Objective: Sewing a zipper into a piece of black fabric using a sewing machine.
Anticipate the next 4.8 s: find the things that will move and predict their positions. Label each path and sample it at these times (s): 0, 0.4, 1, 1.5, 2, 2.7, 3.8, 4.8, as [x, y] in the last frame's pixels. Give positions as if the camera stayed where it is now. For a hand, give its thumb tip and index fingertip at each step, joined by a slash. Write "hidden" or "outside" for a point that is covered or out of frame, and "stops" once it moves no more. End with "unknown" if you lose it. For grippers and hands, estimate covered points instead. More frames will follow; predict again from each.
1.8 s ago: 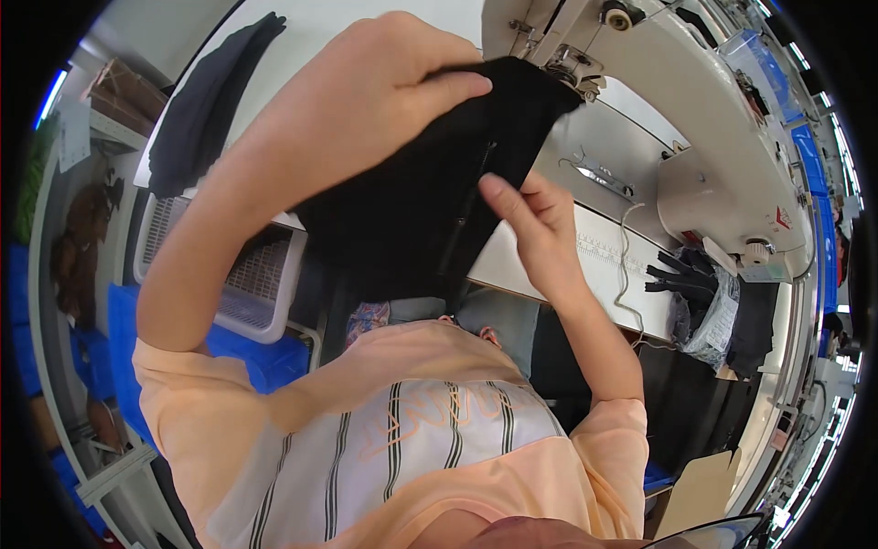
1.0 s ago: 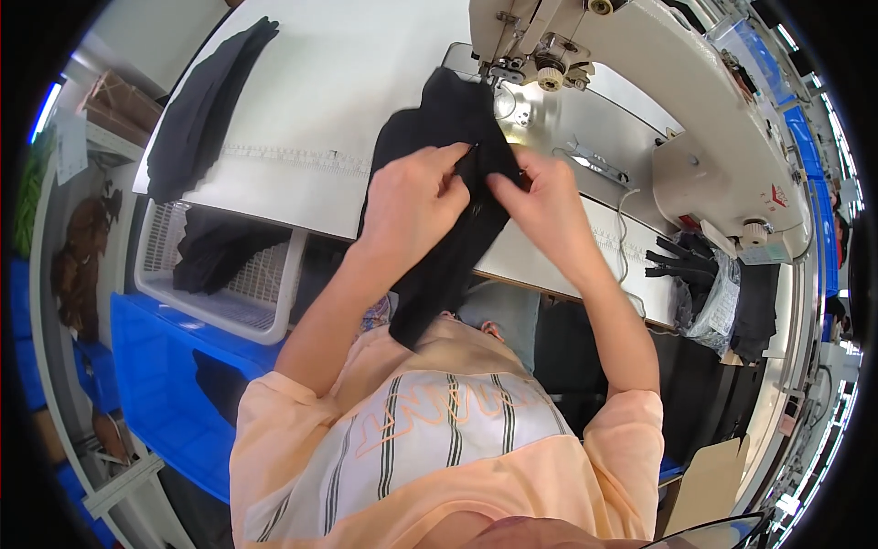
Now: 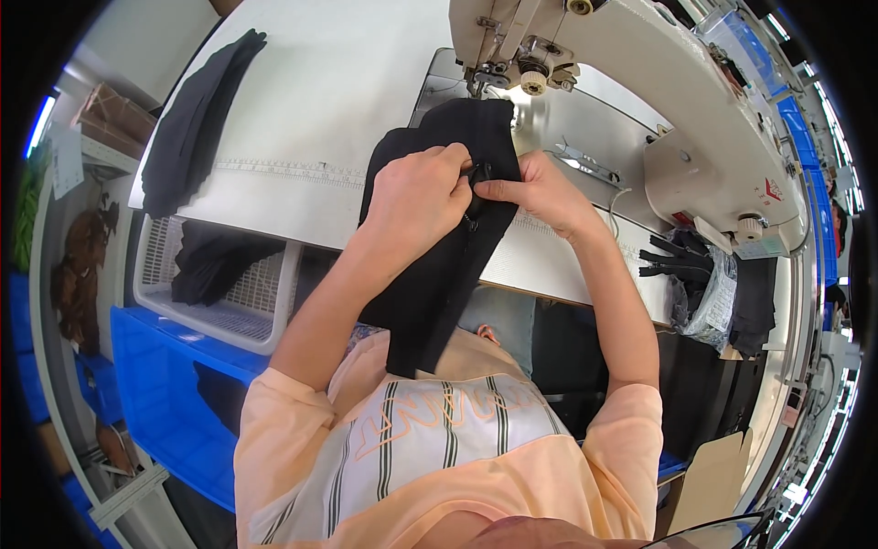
black fabric panel with zipper: [442, 233] [436, 234] [437, 236] [440, 237] [434, 236] [465, 234] [444, 243] [447, 262]
left hand: [459, 177]/[456, 169] [448, 180]/[449, 170] [449, 182]/[445, 175] [459, 171]/[441, 175] [444, 142]/[442, 135] [407, 181]/[415, 194] [373, 189]/[371, 177] [466, 214]/[444, 197]
right hand: [485, 190]/[484, 197] [493, 192]/[496, 200] [489, 193]/[495, 201] [474, 177]/[485, 190] [449, 171]/[451, 182] [448, 349]/[445, 342] [545, 240]/[535, 241] [538, 222]/[535, 229]

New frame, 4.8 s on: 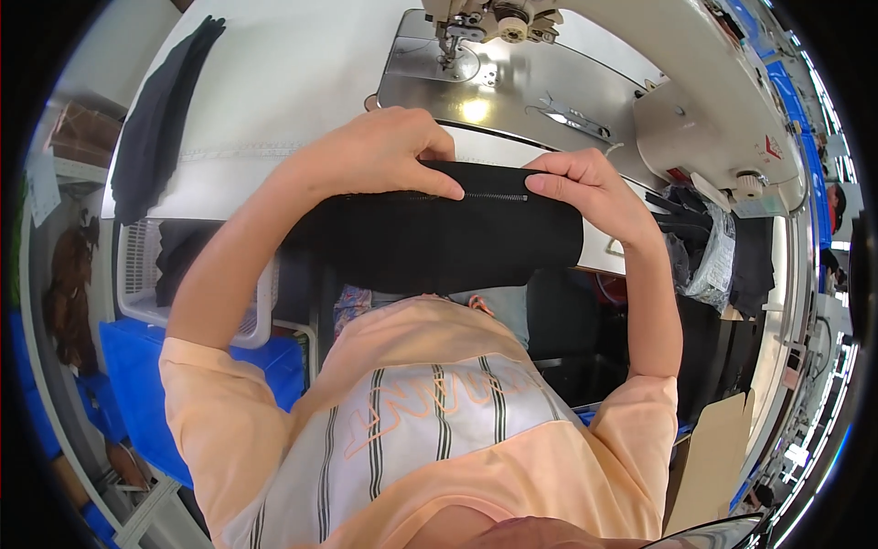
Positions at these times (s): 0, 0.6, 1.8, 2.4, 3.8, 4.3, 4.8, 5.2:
black fabric panel with zipper: [432, 231] [459, 218] [446, 177] [452, 167] [441, 163] stops
black fabric panel with zipper: [199, 384] [199, 384] [199, 384] [166, 414] [165, 433] [161, 431] [160, 418] [163, 404]
left hand: [450, 178]/[425, 161] [376, 201]/[361, 195] [217, 386]/[214, 387] [172, 410]/[168, 398] [146, 416]/[145, 397] [135, 409]/[133, 390] [131, 396]/[132, 376] [132, 385]/[134, 364]
right hand: [529, 181]/[525, 190] [564, 185]/[553, 183] [527, 160]/[523, 143] [533, 150]/[530, 133] [527, 147]/[523, 138] [530, 147]/[526, 133] stops

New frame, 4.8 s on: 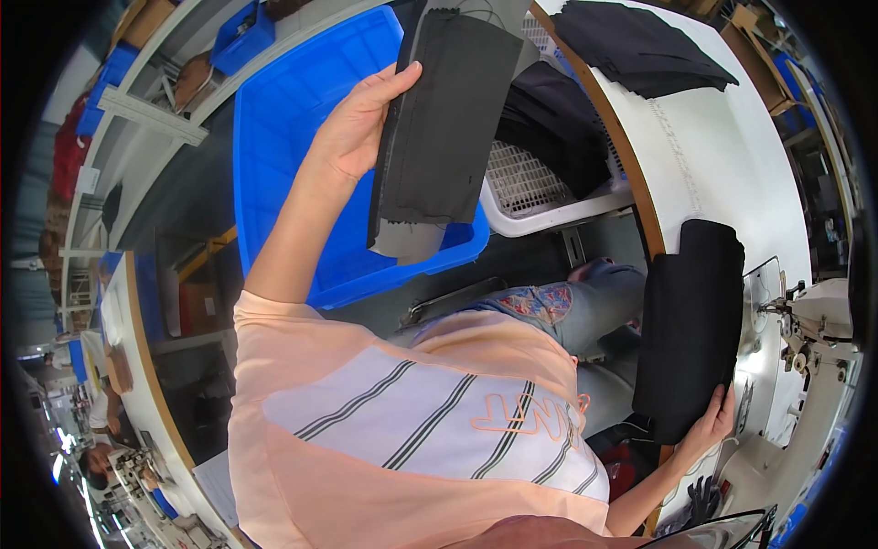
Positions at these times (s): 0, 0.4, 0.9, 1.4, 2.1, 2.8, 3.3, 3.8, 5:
black fabric panel with zipper: [690, 332] [695, 331] [717, 325] [713, 324] [718, 332] stops
black fabric panel with zipper: [443, 126] [466, 131] [510, 138] [569, 161] [633, 209] [656, 284] [652, 319] [658, 322] [634, 311]
left hand: [410, 64]/[436, 64] [433, 66]/[460, 68] [482, 70]/[511, 79] [549, 85]/[571, 94] [615, 170]/[633, 169] [642, 315]/[665, 275] [678, 307]/[704, 236] [699, 292]/[697, 285] [631, 273]/[644, 263]
right hand: [722, 388]/[726, 379] [725, 390]/[729, 378] [736, 390]/[737, 380] [734, 386]/[748, 377] [647, 371]/[672, 351] [635, 337]/[671, 306] [670, 332]/[664, 316] [673, 329]/[664, 322] [667, 323]/[674, 310]

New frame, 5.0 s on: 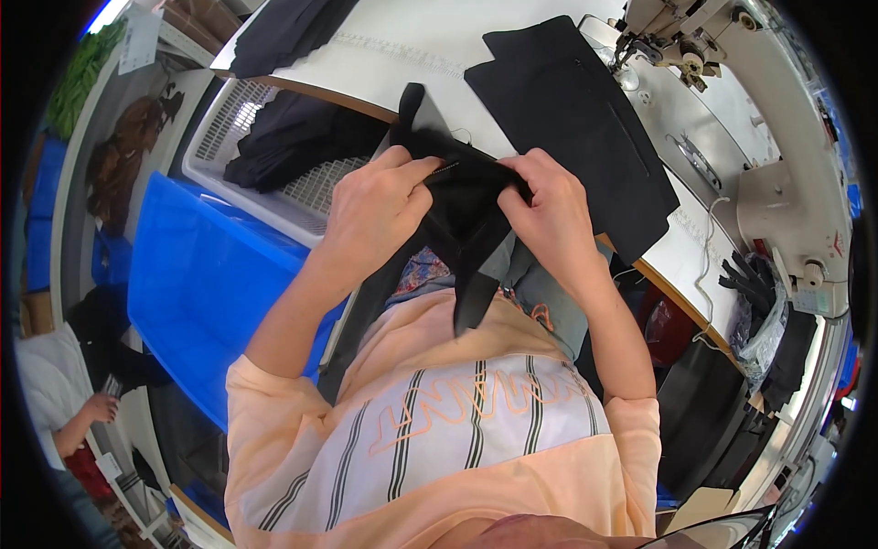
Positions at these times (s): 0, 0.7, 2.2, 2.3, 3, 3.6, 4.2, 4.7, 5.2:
black fabric panel with zipper: [576, 130] [576, 130] [576, 130] [576, 130] [576, 130] [576, 130] [576, 130] [614, 135] [560, 143]
black fabric panel with zipper: [460, 206] [440, 239] [454, 222] [447, 216] [512, 179] [507, 158] [560, 214] [541, 158] [514, 170]
left hand: [420, 182]/[429, 159] [404, 193]/[400, 182] [435, 154]/[408, 34] [429, 164]/[413, 32] [423, 100]/[412, 71] [560, 221]/[580, 209] [517, 156]/[526, 149] [560, 86]/[566, 75] [533, 86]/[545, 64]
right hand: [509, 180]/[506, 163] [487, 206]/[483, 216] [467, 180]/[467, 180] [457, 188]/[458, 180] [600, 212]/[601, 210] [595, 240]/[599, 235] [645, 269]/[644, 273] [665, 167]/[664, 170] [620, 150]/[616, 157]

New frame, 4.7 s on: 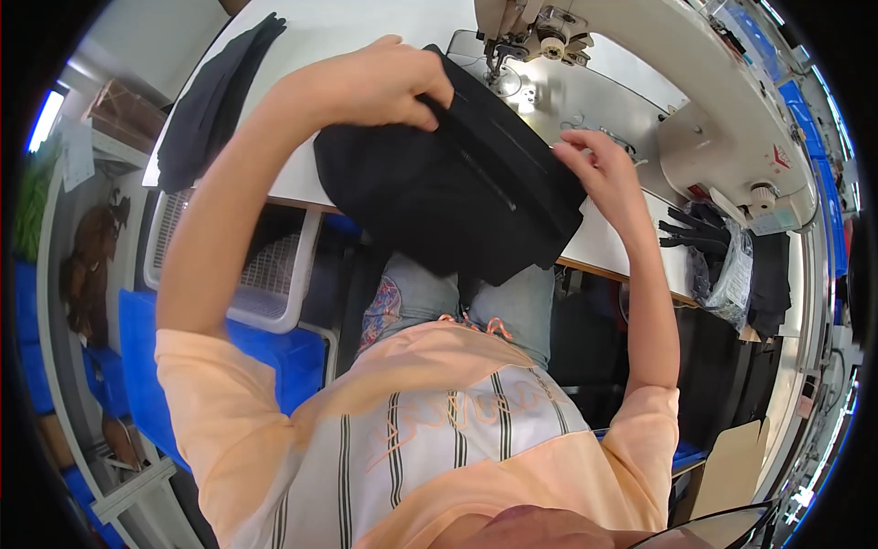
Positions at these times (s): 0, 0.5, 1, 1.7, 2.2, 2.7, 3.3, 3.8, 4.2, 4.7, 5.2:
black fabric panel with zipper: [501, 144] [453, 168] [163, 393] [226, 385] hidden hidden hidden hidden hidden hidden hidden
black fabric panel with zipper: [439, 192] [423, 208] [162, 391] [226, 385] hidden hidden hidden hidden hidden hidden hidden
black-framed eyeglasses: hidden hidden hidden hidden outside outside [800, 403] [773, 409] [696, 426] [683, 360] [672, 348]
left hand: [425, 125]/[430, 110] [409, 130]/[414, 103] [143, 428]/[137, 411] [114, 366]/[89, 310] unknown
right hand: [558, 157]/[561, 158] [505, 160]/[506, 165] [563, 172]/[551, 162] [783, 474]/[836, 393] unknown

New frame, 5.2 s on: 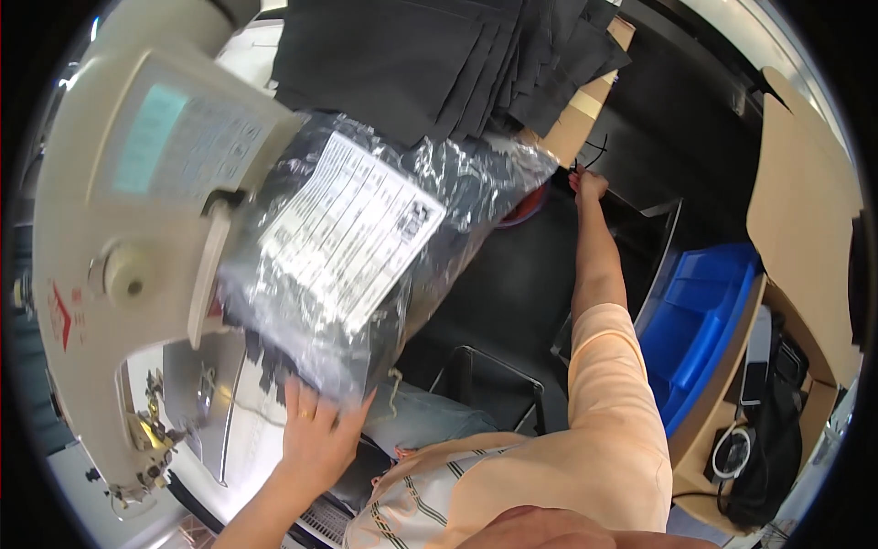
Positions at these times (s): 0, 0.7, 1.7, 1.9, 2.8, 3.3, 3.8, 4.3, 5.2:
black-framed eyeglasses: [584, 162] hidden hidden hidden [612, 162] [612, 162] [612, 162] hidden hidden
open cardboard box: [768, 384] [768, 384] [768, 384] [768, 384] [768, 384] [768, 384] [768, 384] [748, 406] [740, 376]
left hand: [347, 417]/[368, 387] [338, 450]/[348, 426] [383, 411]/[397, 377] [375, 410]/[403, 380] [397, 418]/[429, 394] [320, 504]/[309, 494] [301, 526]/[287, 520] [493, 545]/outside [674, 508]/[672, 416]
right hand: [584, 165]/[578, 167] [566, 160]/[563, 167] [601, 336]/[608, 331] [582, 326]/[592, 321] [518, 286]/[527, 281] [440, 315]/[441, 301] [412, 446]/[412, 428] [778, 481]/[794, 476] [767, 434]/[770, 422]

